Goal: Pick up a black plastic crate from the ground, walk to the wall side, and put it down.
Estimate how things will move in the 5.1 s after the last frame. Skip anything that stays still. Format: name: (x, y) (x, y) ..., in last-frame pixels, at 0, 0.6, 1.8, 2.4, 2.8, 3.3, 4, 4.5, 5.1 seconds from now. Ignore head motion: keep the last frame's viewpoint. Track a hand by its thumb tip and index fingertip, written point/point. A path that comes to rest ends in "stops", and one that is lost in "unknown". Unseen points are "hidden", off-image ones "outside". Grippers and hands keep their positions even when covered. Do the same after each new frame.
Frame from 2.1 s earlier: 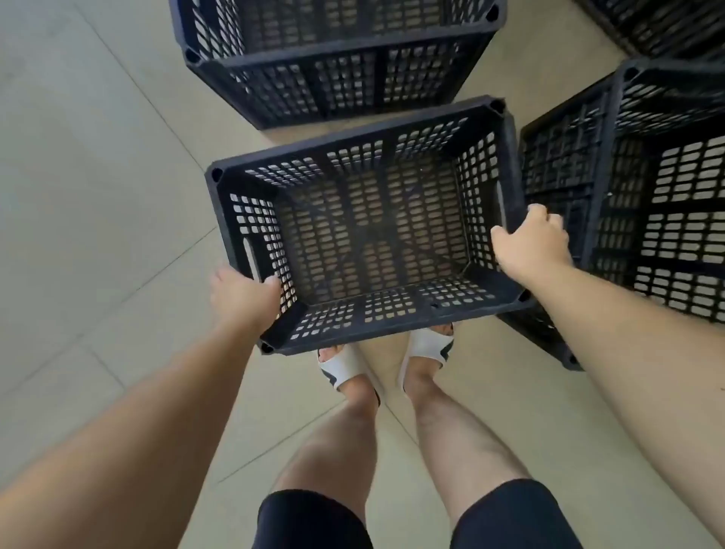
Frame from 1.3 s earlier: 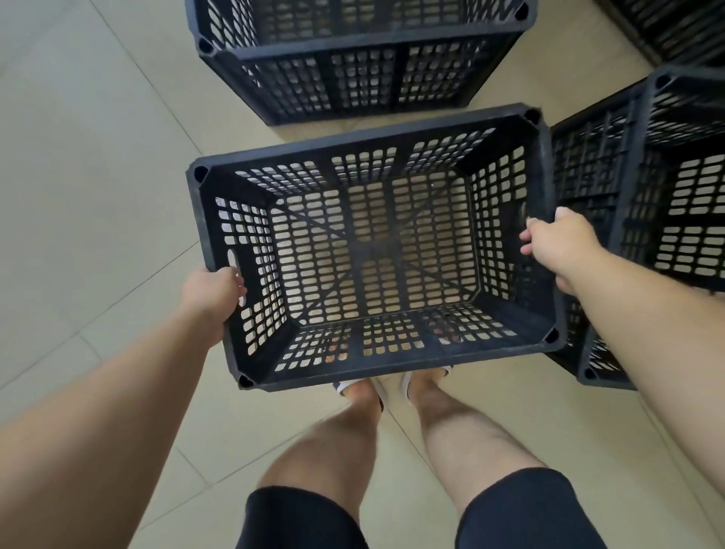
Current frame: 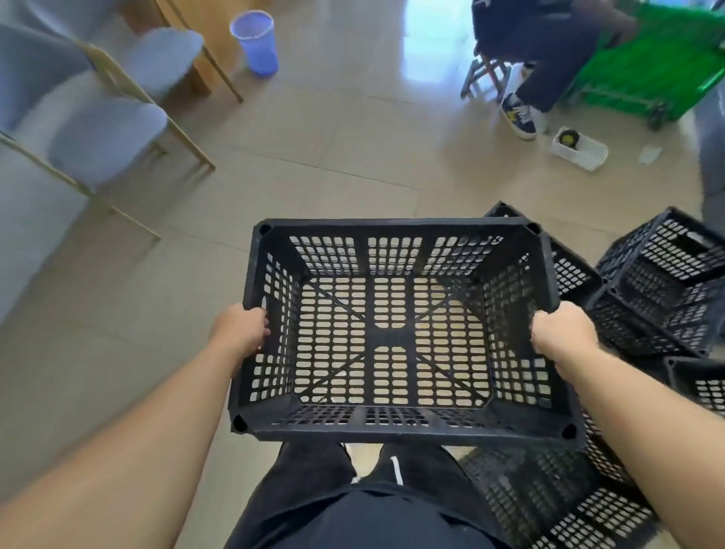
black plastic crate: (402, 331) (151, 372) outside outside outside outside outside outside outside
left hand: (257, 312)/(264, 321) outside outside outside outside outside outside outside outside
right hand: (541, 316)/(543, 323) (277, 259)/(290, 264) outside outside outside outside outside outside outside

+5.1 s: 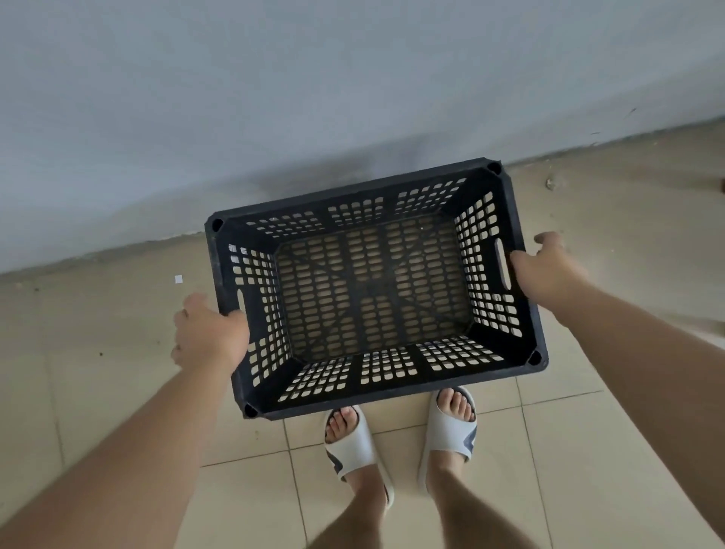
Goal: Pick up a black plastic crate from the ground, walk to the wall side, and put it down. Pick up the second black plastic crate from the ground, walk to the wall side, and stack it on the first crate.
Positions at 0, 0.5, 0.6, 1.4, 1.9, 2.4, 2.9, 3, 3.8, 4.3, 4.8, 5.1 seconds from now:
black plastic crate: (372, 292) (389, 286) (389, 286) (389, 286) (389, 286) hidden hidden hidden hidden hidden hidden hidden
left hand: (236, 314)/(206, 300) (401, 359)/(374, 290) (493, 398)/(444, 293) unknown
right hand: (515, 250)/(538, 238) (711, 319)/(702, 279) outside unknown

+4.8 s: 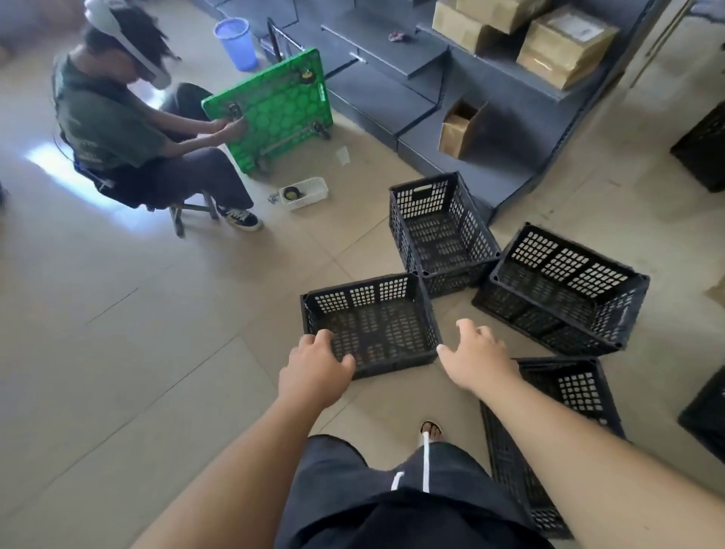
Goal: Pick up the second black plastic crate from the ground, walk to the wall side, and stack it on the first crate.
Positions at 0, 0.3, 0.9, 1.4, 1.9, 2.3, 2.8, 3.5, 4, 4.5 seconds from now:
black plastic crate: (369, 325) (369, 325) (369, 325) (370, 327) (373, 336) (373, 337) (372, 354) (364, 325) (344, 368) outside
left hand: (349, 350)/(331, 333) (323, 324)/(308, 317) (321, 318)/(310, 318) (327, 326)/(318, 325) (317, 329)/(308, 331) (309, 332)/(312, 332) (291, 339)/(295, 342) (243, 344)/(249, 349) (228, 515)/(249, 511) outside
right hand: (443, 342)/(462, 322) (420, 302)/(437, 289) (404, 293)/(418, 290) (411, 306)/(423, 303) (422, 306)/(430, 303) (424, 309)/(427, 305) (434, 303)/(436, 301) (436, 246)/(440, 242) (371, 254)/(379, 246) (215, 466)/(223, 443)

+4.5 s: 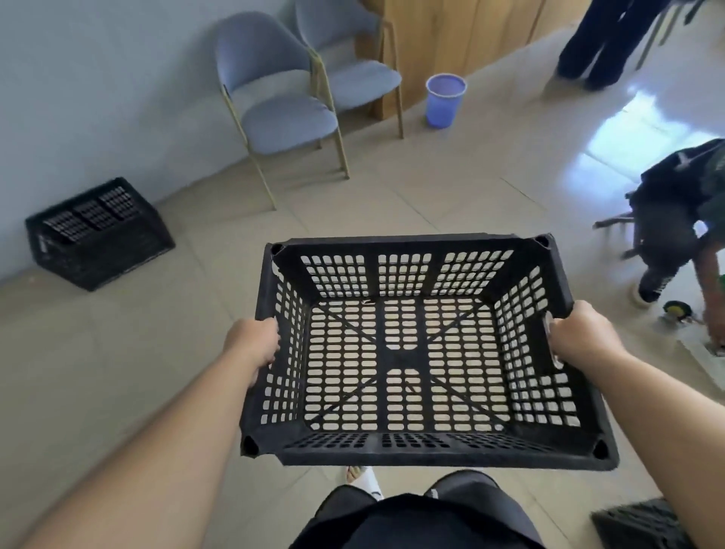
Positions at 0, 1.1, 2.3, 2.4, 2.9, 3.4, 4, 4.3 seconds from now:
black plastic crate: (417, 351) (133, 250) outside outside outside outside outside (1, 165)
left hand: (268, 326)/(280, 337) outside outside outside outside outside outside outside
right hand: (554, 317)/(564, 319) (204, 164)/(214, 166) (25, 100)/(40, 105) (18, 96)/(33, 102) outside/(11, 95) (17, 96)/(31, 99) (39, 122)/(50, 123) (56, 133)/(66, 135)

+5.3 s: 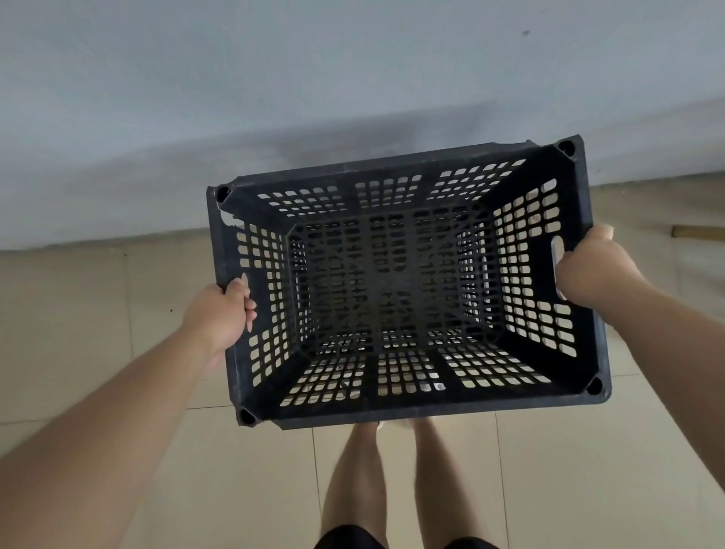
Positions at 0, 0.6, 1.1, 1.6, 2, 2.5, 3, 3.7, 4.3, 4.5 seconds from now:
black plastic crate: (402, 285) (410, 282) (410, 271) (411, 274) (408, 272) (405, 271) (407, 269) (407, 263) (425, 268) (425, 268)
left hand: (234, 279)/(248, 298) (241, 271)/(252, 288) (243, 262)/(256, 280) (243, 260)/(253, 277) (240, 257)/(248, 275) (234, 255)/(243, 279) (236, 253)/(243, 273) (235, 245)/(240, 260) (332, 301)/(317, 246) (422, 334)/(416, 272)
right hand: (577, 263)/(592, 247) (581, 256)/(588, 248) (582, 236)/(591, 240) (577, 235)/(587, 237) (577, 239)/(585, 242) (572, 237)/(581, 237) (574, 235)/(582, 240) (572, 230)/(582, 230) (599, 318)/(615, 271) (656, 400)/(670, 339)

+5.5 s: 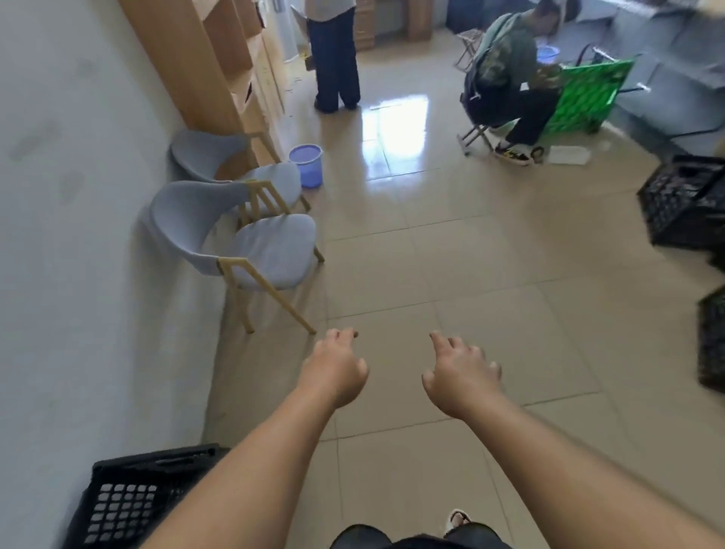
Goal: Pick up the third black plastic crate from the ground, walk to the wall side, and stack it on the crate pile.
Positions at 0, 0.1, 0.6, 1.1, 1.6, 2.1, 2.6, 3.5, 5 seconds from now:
black plastic crate: (713, 337) (713, 337) (713, 337) (713, 337) (713, 337) (713, 337) (713, 337) (713, 337) outside
left hand: (360, 359)/(352, 335) (420, 343)/(410, 318) (602, 291)/(596, 268) (680, 205)/(679, 194) outside outside outside outside outside
right hand: (428, 364)/(433, 329) (485, 356)/(491, 322) (683, 332)/(703, 311) outside outside outside outside outside outside

